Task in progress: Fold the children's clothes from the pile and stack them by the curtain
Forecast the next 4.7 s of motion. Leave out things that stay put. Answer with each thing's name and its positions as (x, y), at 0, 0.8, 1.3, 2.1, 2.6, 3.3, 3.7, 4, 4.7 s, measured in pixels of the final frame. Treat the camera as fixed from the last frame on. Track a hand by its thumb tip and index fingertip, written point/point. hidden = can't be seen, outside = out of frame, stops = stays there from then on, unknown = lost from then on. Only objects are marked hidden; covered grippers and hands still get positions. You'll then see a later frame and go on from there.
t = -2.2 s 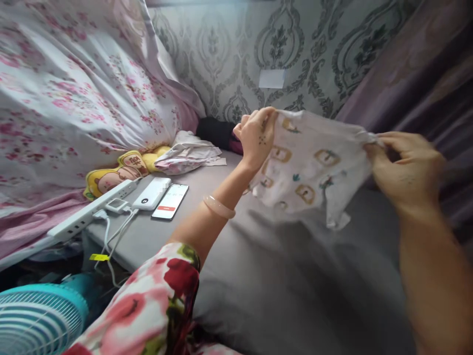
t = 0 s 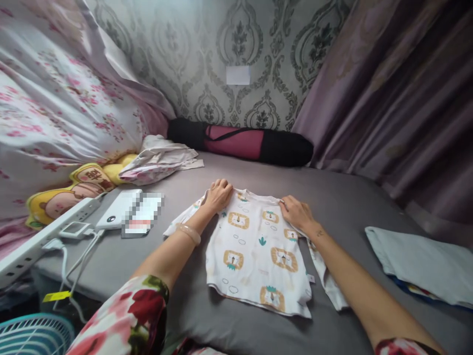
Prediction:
white lion-print child's long-sleeve shirt: (259, 247) (256, 218) (256, 217) (256, 217) (258, 216) stops
left hand: (233, 191)/(231, 191) (236, 175)/(234, 177) (252, 190)/(250, 183) (252, 193)/(247, 183) (267, 194)/(271, 191) (288, 201)/(289, 194) (291, 202)/(289, 194) (293, 204)/(291, 195) (288, 202)/(288, 193)
right hand: (281, 204)/(282, 204) (277, 187)/(278, 187) (261, 194)/(264, 184) (318, 210)/(318, 217) (315, 232)/(320, 232) (336, 223)/(340, 226) (349, 207)/(347, 203) (356, 212)/(349, 205) (288, 199)/(287, 193)

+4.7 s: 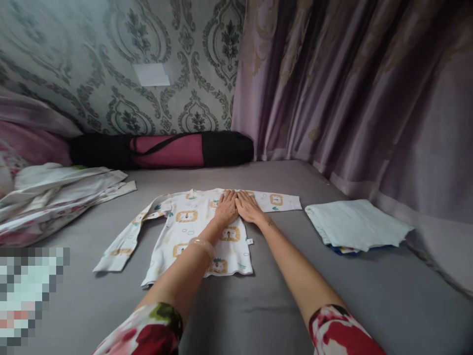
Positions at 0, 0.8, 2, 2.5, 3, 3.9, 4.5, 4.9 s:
white lion-print child's long-sleeve shirt: (203, 228) (203, 228) (203, 228) (199, 232) (194, 231) (203, 226) (199, 227) (197, 229)
left hand: (238, 204)/(238, 193) (243, 204)/(240, 195) (192, 241)/(192, 228) (142, 241)/(128, 241) (121, 251)/(130, 243) (90, 208)/(93, 209) (116, 204)/(117, 198) (173, 203)/(173, 198)
right hand: (236, 200)/(237, 193) (276, 199)/(276, 194) (213, 201)/(218, 191) (208, 200)/(209, 191) (172, 202)/(172, 197) (168, 203)/(172, 194) (170, 203)/(172, 194) (174, 205)/(173, 194)

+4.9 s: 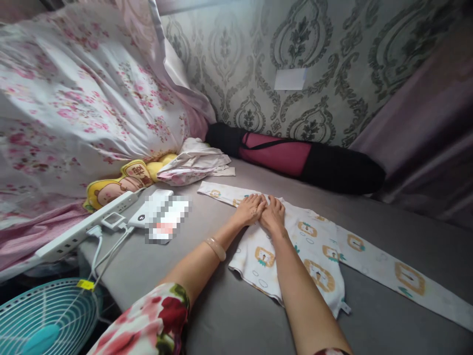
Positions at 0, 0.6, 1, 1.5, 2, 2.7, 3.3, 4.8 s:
white lion-print child's long-sleeve shirt: (291, 248) (291, 248) (291, 248) (291, 248) (291, 248) (293, 258) (296, 260) (288, 250)
left hand: (264, 205)/(262, 199) (221, 192)/(222, 185) (220, 192)/(220, 184) (233, 215)/(227, 214) (243, 251)/(231, 253) (250, 258)/(237, 256) (250, 260)/(249, 241) (255, 216)/(248, 218)
right hand: (261, 206)/(262, 195) (261, 204)/(262, 195) (261, 204)/(261, 196) (259, 208)/(262, 199) (303, 244)/(296, 233) (338, 342)/(328, 329) (367, 344)/(342, 326) (333, 264)/(334, 268)

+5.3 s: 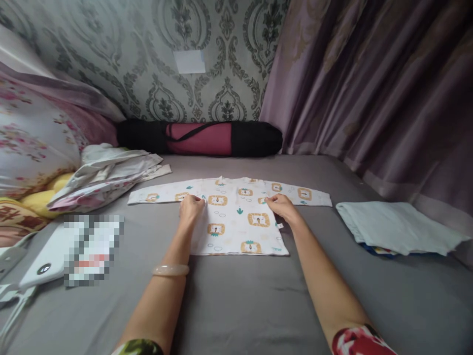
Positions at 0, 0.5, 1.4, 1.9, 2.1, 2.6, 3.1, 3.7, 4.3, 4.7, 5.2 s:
left hand: (203, 202)/(203, 203) (201, 198)/(200, 200) (196, 200)/(201, 196) (231, 207)/(234, 198) (228, 207)/(222, 197) (220, 212)/(218, 200) (207, 239)/(208, 217) (247, 236)/(235, 215) (247, 241)/(235, 217) (232, 227)/(226, 213) (226, 227)/(208, 213)
right hand: (265, 201)/(268, 204) (269, 204)/(268, 202) (274, 210)/(267, 203) (233, 220)/(231, 206) (236, 217)/(235, 204) (249, 213)/(253, 200) (261, 259)/(252, 238) (246, 212)/(247, 201) (242, 188)/(247, 181) (240, 189)/(245, 180) (207, 196)/(207, 188)

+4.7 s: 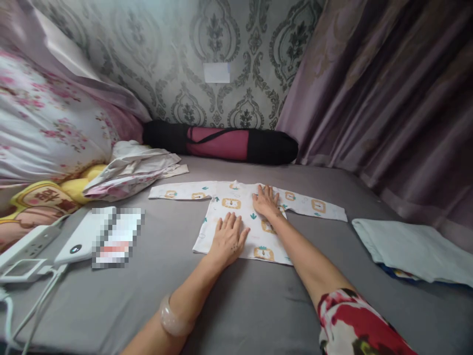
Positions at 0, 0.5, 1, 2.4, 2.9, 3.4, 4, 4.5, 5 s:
left hand: (246, 231)/(239, 217) (238, 230)/(221, 215) (239, 232)/(221, 214) (247, 241)/(238, 220) (248, 252)/(237, 221) stops
right hand: (253, 195)/(258, 186) (221, 198)/(221, 190) (218, 189)/(220, 182) (256, 212)/(256, 199) (257, 252)/(253, 229) (288, 299)/(268, 274) (319, 211)/(324, 208) (330, 204)/(330, 201) (317, 178)/(321, 179)

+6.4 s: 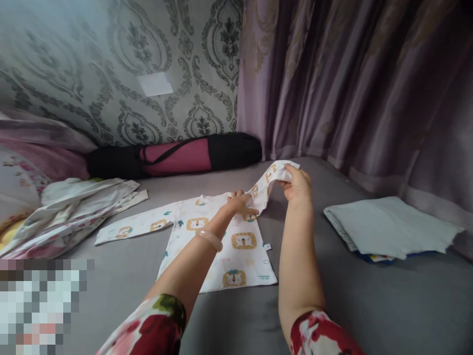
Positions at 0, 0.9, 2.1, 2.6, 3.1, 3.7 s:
left hand: (258, 214)/(252, 197) (219, 204)/(216, 201) (192, 209)/(193, 198) (192, 212)/(192, 202) (192, 215)/(195, 204) (199, 214)/(199, 208)
right hand: (284, 165)/(287, 164) (248, 166)/(248, 164) (252, 182)/(246, 182) (228, 197)/(237, 188) (227, 200)/(237, 191) (232, 202)/(240, 191)

